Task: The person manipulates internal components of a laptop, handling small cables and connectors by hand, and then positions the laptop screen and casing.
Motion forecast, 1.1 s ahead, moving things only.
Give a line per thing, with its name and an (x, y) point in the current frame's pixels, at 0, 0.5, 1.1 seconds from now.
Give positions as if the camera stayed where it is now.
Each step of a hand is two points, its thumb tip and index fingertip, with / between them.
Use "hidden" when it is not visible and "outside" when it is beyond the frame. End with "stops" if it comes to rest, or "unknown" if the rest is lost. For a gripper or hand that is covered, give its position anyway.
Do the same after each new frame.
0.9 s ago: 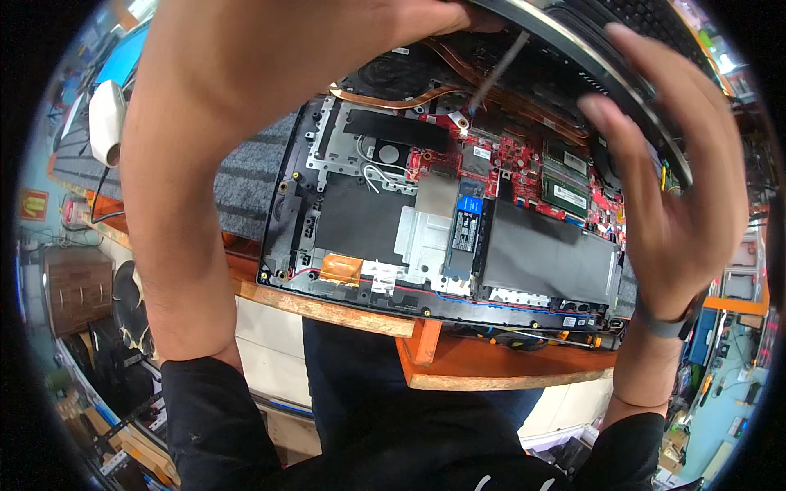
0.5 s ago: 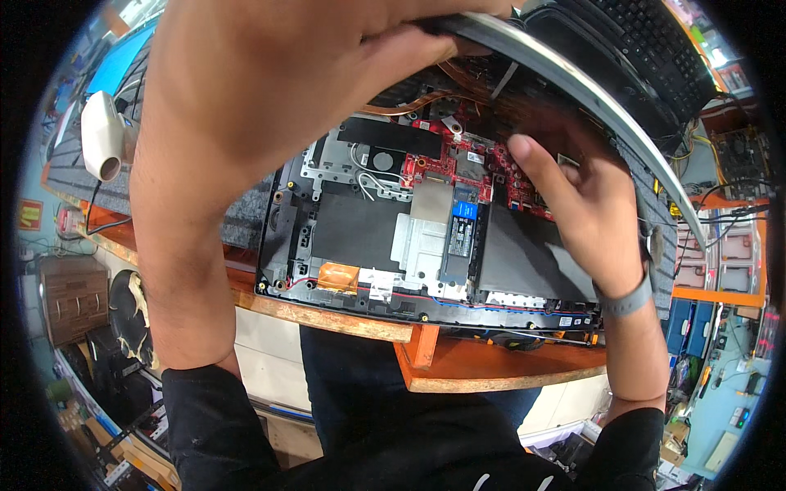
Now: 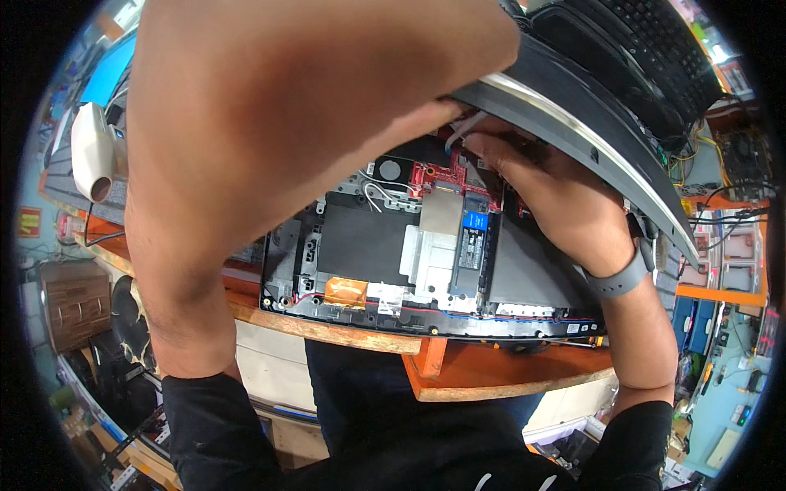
black laptop bottom cover: (583, 117) (565, 121) (560, 108)
thin white ribbon cable: (462, 129) (457, 172) (462, 168)
left hand: (424, 54)/(453, 22) (405, 81)/(451, 41) (414, 116)/(482, 67)
right hand: (480, 166)/(486, 139) (480, 184)/(463, 155) (459, 186)/(455, 175)

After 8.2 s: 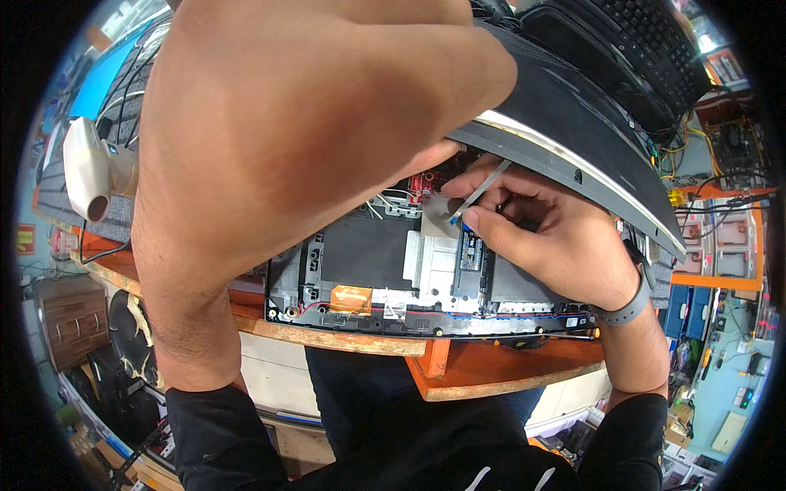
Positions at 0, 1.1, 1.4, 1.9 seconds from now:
right hand: (474, 227)/(461, 200) (473, 203)/(463, 186) (476, 203)/(467, 182) (483, 196)/(459, 177)

